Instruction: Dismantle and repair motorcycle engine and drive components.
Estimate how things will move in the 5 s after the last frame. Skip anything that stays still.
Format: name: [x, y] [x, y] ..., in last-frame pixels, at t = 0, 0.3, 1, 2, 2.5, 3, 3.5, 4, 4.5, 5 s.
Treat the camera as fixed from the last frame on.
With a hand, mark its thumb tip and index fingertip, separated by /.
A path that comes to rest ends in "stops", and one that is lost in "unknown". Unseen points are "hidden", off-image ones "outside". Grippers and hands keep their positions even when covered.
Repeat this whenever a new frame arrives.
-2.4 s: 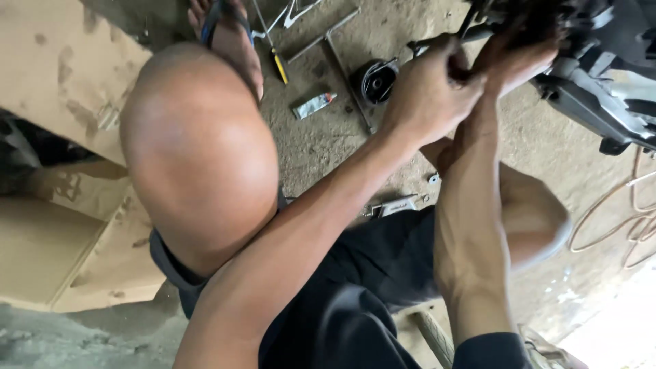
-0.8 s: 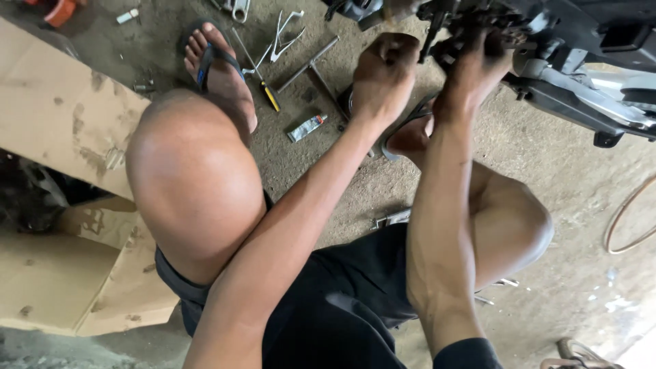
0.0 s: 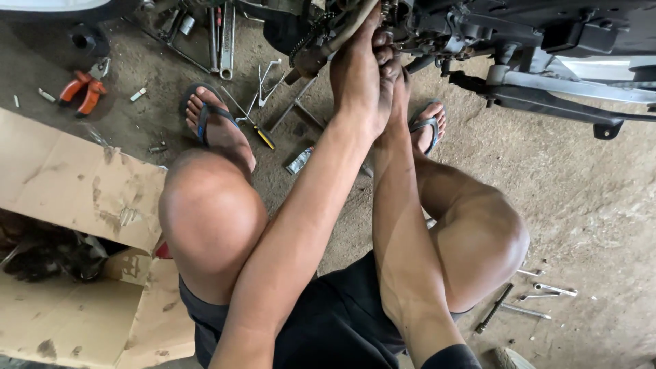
dark round toothed gear: hidden hidden hidden [381, 85] [329, 138] [321, 142] [312, 138] [316, 138] [312, 131] [311, 131]
left hand: [376, 18]/[383, 17] [382, 17]/[383, 41] [380, 40]/[390, 38] [359, 79]/[363, 95] [300, 140]/[299, 156] [292, 154]/[294, 163] [288, 149]/[286, 136] [280, 149]/[281, 148] [280, 145]/[285, 144] [289, 134]/[297, 140]
right hand: [402, 63]/[384, 59] [402, 76]/[386, 74] [408, 127]/[395, 129] [370, 100]/[358, 110] [326, 143]/[322, 151] [324, 160]/[324, 170] [330, 147]/[328, 146] [315, 163]/[322, 158] [304, 170]/[316, 161] [312, 167]/[319, 168]

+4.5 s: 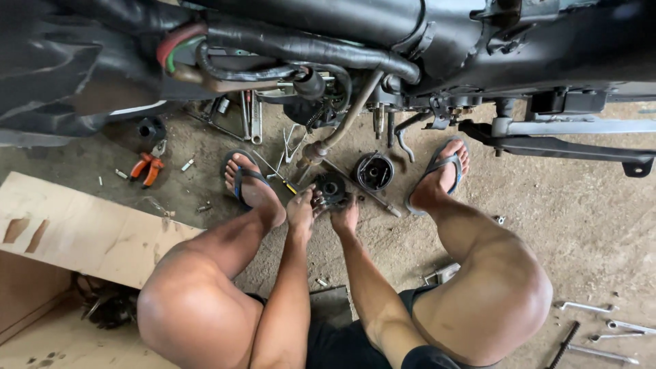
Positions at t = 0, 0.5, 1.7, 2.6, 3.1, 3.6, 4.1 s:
small sealant tube: [329, 211] [332, 208] [497, 353] [385, 362] [375, 353] [365, 336] [377, 355]
small tube cap: hidden hidden hidden [406, 234] [406, 230] [423, 218] hidden
left hand: [308, 191]/[313, 188] [314, 182]/[323, 186] [382, 198]/[376, 200] [385, 199]/[374, 201] [385, 200]/[381, 199] [381, 197]/[384, 189] [382, 197]/[384, 191]
right hand: [334, 208]/[344, 198] [341, 205]/[348, 205] [405, 240]/[403, 232] [406, 245]/[402, 226] [402, 242]/[402, 224] [421, 223]/[422, 211] [400, 222]/[402, 216]

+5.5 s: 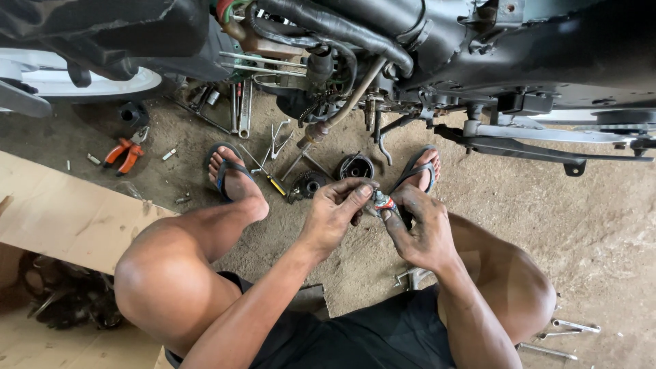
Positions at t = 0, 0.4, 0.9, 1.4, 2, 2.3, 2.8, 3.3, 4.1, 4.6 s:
small sealant tube: [381, 203] [385, 207] [361, 212] [355, 232] [356, 232] [364, 231] [367, 239] [415, 150] [394, 137] [393, 149]
small metal screw: hidden hidden [355, 183] [372, 196] [374, 197] hidden hidden hidden hidden hidden
left hand: [369, 187]/[375, 184] [372, 188]/[377, 187] [347, 183]/[354, 186] [358, 193]/[368, 197] [360, 189]/[369, 197] [361, 186]/[369, 197] [363, 191]/[374, 204] [390, 115]/[382, 100] [391, 100]/[380, 91] [387, 109]/[380, 97]
right hand: [385, 212]/[389, 211] [383, 215]/[389, 209] [360, 218]/[366, 218] [377, 201]/[379, 190] [369, 202]/[374, 191] [389, 137]/[385, 143] [385, 101]/[387, 114] [399, 148]/[398, 154] [390, 154]/[392, 166] [393, 151]/[394, 161]

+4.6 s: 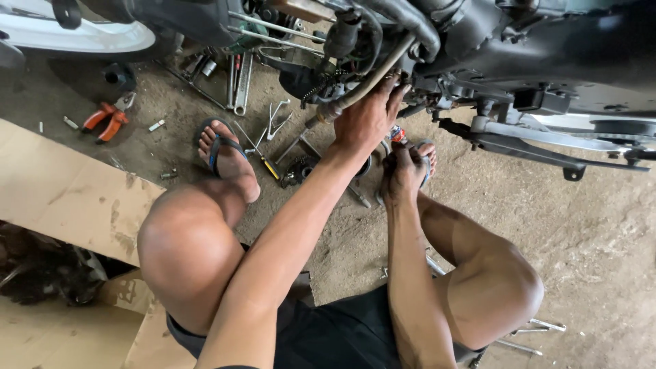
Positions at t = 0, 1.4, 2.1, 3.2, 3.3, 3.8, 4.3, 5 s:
small sealant tube: [398, 136] [354, 161] [348, 157] [339, 159] [330, 156] [323, 171] [324, 177] [317, 183]
left hand: [401, 93]/[395, 79] [366, 117]/[353, 140] [366, 106]/[361, 101] [347, 117]/[343, 104] [329, 123]/[330, 117] [315, 139]/[321, 149] [318, 148]/[320, 155] [297, 163]/[303, 169]
right hand: [398, 138]/[398, 148] [393, 86]/[381, 79] [388, 92]/[382, 94] [386, 118]/[380, 107] [382, 136]/[375, 123] [349, 174]/[355, 168] [344, 184]/[343, 179] [336, 185]/[336, 180]

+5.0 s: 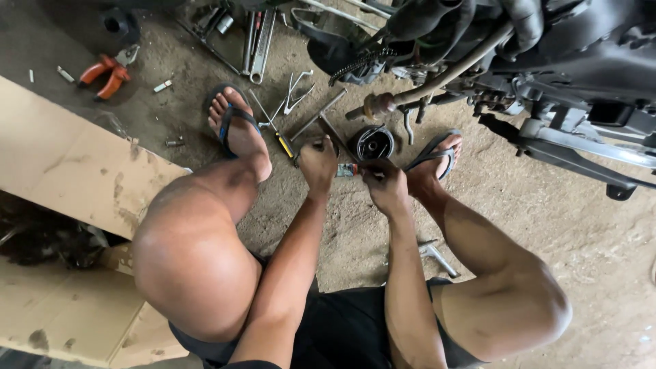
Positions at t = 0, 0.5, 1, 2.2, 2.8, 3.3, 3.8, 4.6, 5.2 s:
small sealant tube: [348, 170] [350, 158] [350, 163] [379, 167] stops
yellow and black screwdriver: [276, 132] [276, 132] [276, 132] [313, 131] [455, 141] [462, 144] [496, 129] [503, 127] [517, 117]
left hand: [322, 141]/[326, 148] [326, 135]/[323, 138] [324, 152]/[323, 156] [314, 145]/[309, 141] [434, 114]/[438, 89] [466, 93]/[472, 64] [458, 80]/[459, 46] [458, 79]/[458, 49] [451, 81]/[450, 48]
right hand: [362, 172]/[363, 166] [360, 171]/[359, 163] [344, 169]/[347, 164] [339, 161]/[339, 154] [435, 159]/[444, 149] [440, 157]/[455, 148] [477, 163]/[489, 149] [488, 162]/[496, 133] [519, 148]/[517, 112]

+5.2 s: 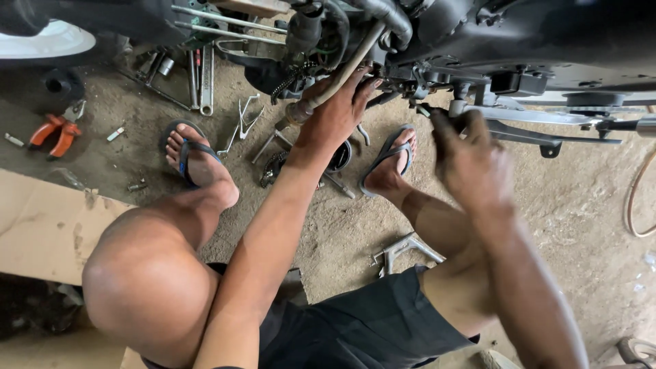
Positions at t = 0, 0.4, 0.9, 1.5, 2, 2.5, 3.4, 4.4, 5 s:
yellow and black screwdriver: [422, 110] [435, 103] hidden hidden [447, 77] [438, 112] [309, 205] stops
left hand: [375, 87]/[364, 59] [371, 88]/[360, 61] [372, 96]/[372, 76] [368, 86]/[374, 64] [370, 87]/[369, 65] [359, 98]/[357, 82] [281, 195]/[278, 198] [283, 189]/[280, 189] [300, 175]/[297, 175]
right hand: [445, 135]/[434, 103] [457, 118]/[441, 100] [471, 113]/[447, 95] [467, 103]/[460, 102] [462, 112]/[468, 100] [470, 134]/[468, 120] [312, 220]/[313, 215] [339, 147]/[338, 145] [374, 82]/[375, 85]

